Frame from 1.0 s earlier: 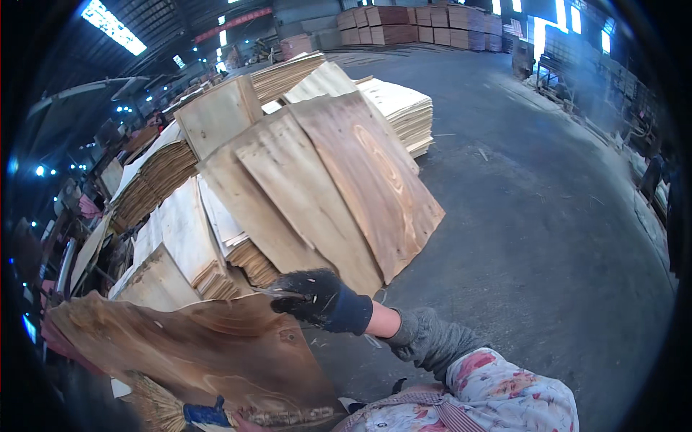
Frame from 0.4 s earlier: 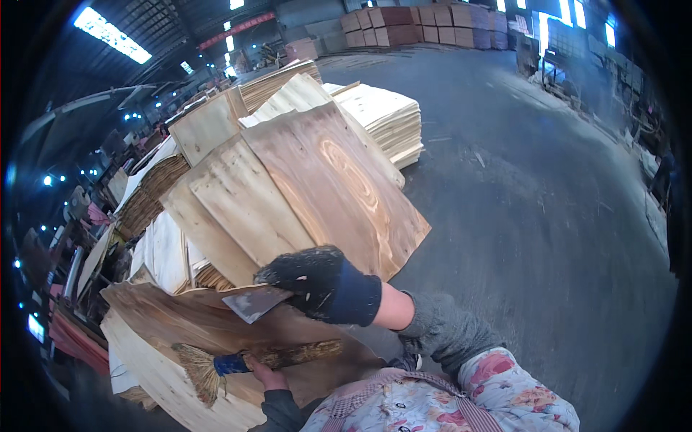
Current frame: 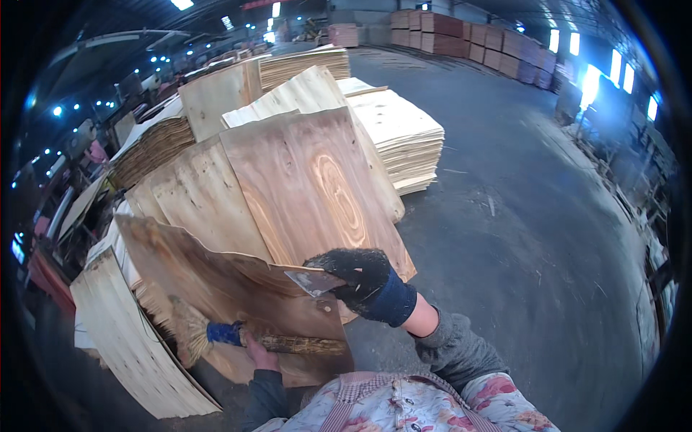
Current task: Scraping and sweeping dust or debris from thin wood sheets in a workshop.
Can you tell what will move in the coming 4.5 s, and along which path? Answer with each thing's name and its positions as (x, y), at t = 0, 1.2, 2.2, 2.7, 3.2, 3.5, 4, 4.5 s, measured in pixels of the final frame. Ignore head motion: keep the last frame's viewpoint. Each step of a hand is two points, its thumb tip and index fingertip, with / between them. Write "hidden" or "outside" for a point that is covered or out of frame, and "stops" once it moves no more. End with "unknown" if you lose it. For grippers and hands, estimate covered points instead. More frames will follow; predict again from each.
reddish-brown wood veneer sheet: (238, 302) (302, 217) (309, 201) stops
straw hand broom with blue binding: (232, 335) (328, 226) (387, 230) (453, 211) (457, 206) (466, 162) (368, 110) (368, 93)
flat metal scraper blade: (314, 282) (397, 122) (367, 102) (378, 125) (384, 110) (387, 101) (392, 87) hidden
left hand: (246, 331)/(253, 324) (347, 211)/(344, 212) (392, 220)/(390, 220) (443, 230)/(441, 232) (446, 207)/(444, 212) (453, 173)/(454, 178) (402, 105)/(392, 103) (408, 130)/(401, 133)
right hand: (329, 290)/(313, 267) (411, 119)/(407, 109) (376, 101)/(371, 101) (374, 116)/(373, 120) (374, 140)/(371, 139) (350, 126)/(344, 124) (385, 103)/(377, 104) (355, 109)/(351, 104)

